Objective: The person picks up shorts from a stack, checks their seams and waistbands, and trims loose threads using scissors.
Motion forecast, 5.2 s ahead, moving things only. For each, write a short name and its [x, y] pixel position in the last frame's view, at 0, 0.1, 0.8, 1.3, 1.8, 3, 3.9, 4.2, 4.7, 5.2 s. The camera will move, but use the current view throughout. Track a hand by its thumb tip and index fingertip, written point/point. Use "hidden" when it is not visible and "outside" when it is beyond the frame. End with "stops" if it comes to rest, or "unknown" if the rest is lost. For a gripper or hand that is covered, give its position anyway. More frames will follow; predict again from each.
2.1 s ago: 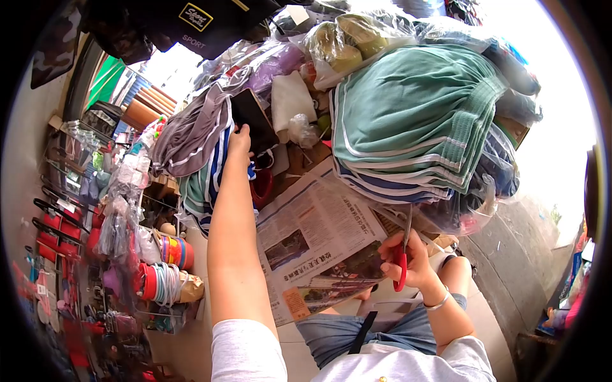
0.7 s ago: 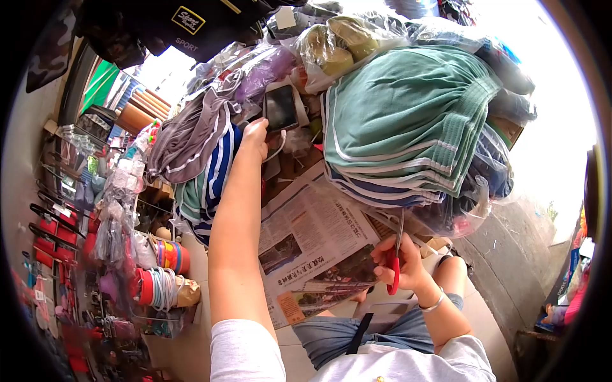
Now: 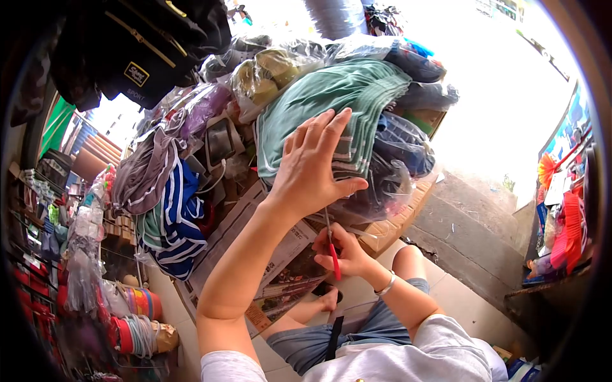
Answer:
red-handled scissors: [332, 248] [331, 248] [330, 248] [330, 248] [334, 246] [295, 237] [320, 248] [324, 250] [321, 257] [329, 256]
green shorts with white trim: [330, 103] [330, 103] [345, 110] [340, 109] [228, 136] [232, 265] [239, 265] [241, 266] [242, 266] [243, 272]
left hand: [359, 181]/[344, 112] [359, 181]/[355, 109] [338, 137]/[330, 123] [340, 137]/[328, 125] [148, 156]/[154, 150] [221, 322]/[215, 317] [237, 327]/[225, 318] [235, 328]/[226, 319] [223, 329]/[216, 324] [202, 327]/[204, 316]
right hand: [315, 260]/[321, 243] [315, 259]/[322, 243] [315, 259]/[320, 243] [314, 258]/[319, 242] [316, 256]/[320, 241] [291, 253]/[286, 240] [313, 260]/[307, 246] [320, 260]/[312, 247] [322, 259]/[312, 250] [319, 265]/[314, 248]

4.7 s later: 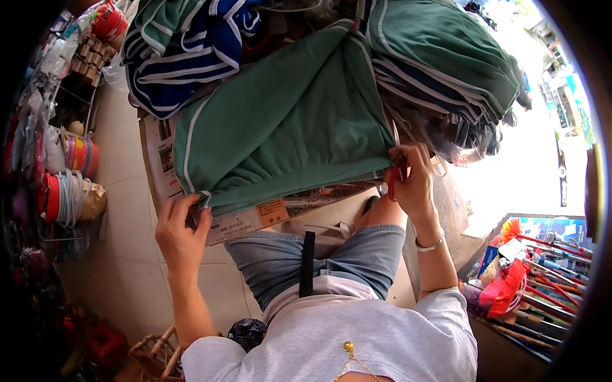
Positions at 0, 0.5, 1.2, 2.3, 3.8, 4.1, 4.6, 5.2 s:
red-handled scissors: [398, 162] [414, 167] [409, 158] [373, 235] [439, 252] [424, 244] [392, 235] [358, 219]
green shorts with white trim: [289, 122] [292, 131] [293, 133] [320, 127] [314, 132] [314, 132] [316, 126] [316, 125]
left hand: [203, 212]/[196, 202] [172, 203]/[182, 185] [180, 186]/[176, 166] [331, 183]/[327, 184] [406, 246]/[418, 229] [361, 221]/[368, 214] [316, 159]/[318, 148] [315, 160]/[315, 151]
right hand: [393, 165]/[395, 149] [394, 170]/[399, 148] [399, 163]/[392, 142] [388, 256]/[347, 235] [450, 282]/[418, 254] [438, 273]/[404, 247] [416, 259]/[370, 244] [382, 223]/[333, 230]

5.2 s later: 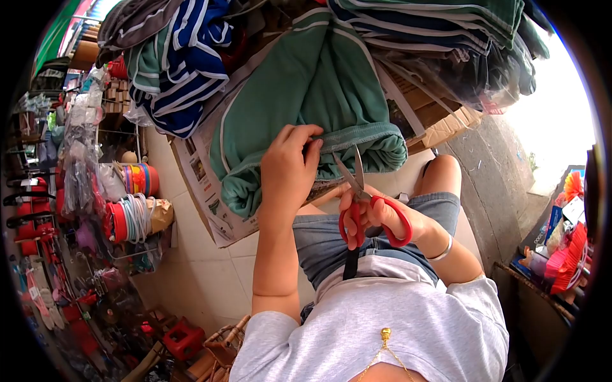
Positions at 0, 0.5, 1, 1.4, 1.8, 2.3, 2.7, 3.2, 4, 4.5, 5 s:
red-handled scissors: [362, 197] [356, 196] [357, 191] [344, 188] [341, 182] [378, 196] [378, 194] [364, 192] [390, 185] [476, 174] [427, 193]
left hand: [315, 141]/[313, 132] [308, 141]/[306, 137] [308, 140]/[307, 137] [306, 142]/[303, 141] [305, 144]/[303, 142] [331, 142]/[332, 133] [333, 140]/[335, 136] [323, 141]/[323, 137] [325, 154]/[325, 149] [403, 224]/[418, 218] [293, 160]/[291, 151]
right hand: [383, 199]/[343, 211] [374, 193]/[339, 209] [373, 187]/[340, 205] [349, 185]/[327, 204] [342, 181]/[323, 198] [393, 201]/[361, 207] [392, 198]/[362, 205] [380, 195]/[347, 204] [402, 192]/[370, 192] [495, 189]/[460, 163] [442, 217]/[403, 188]

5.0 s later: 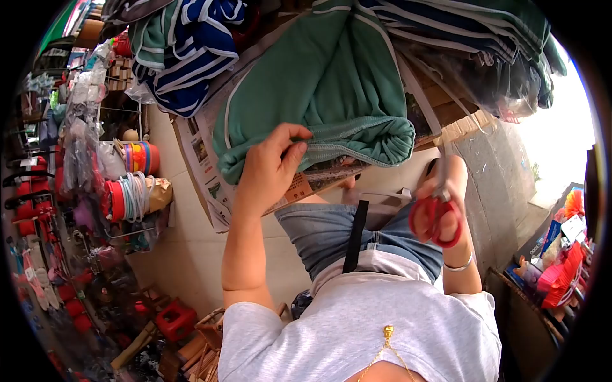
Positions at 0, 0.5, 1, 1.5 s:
red-handled scissors: [441, 196] [396, 152] [400, 146] [400, 148]
green shorts with white trim: [318, 94] [289, 102] [268, 110] [280, 113]
left hand: [302, 147]/[300, 138] [239, 163]/[236, 150] [249, 187]/[240, 178] [319, 216]/[318, 212]
right hand: [455, 223]/[416, 187] [408, 168]/[382, 126] [408, 154]/[389, 120] [408, 161]/[388, 128]

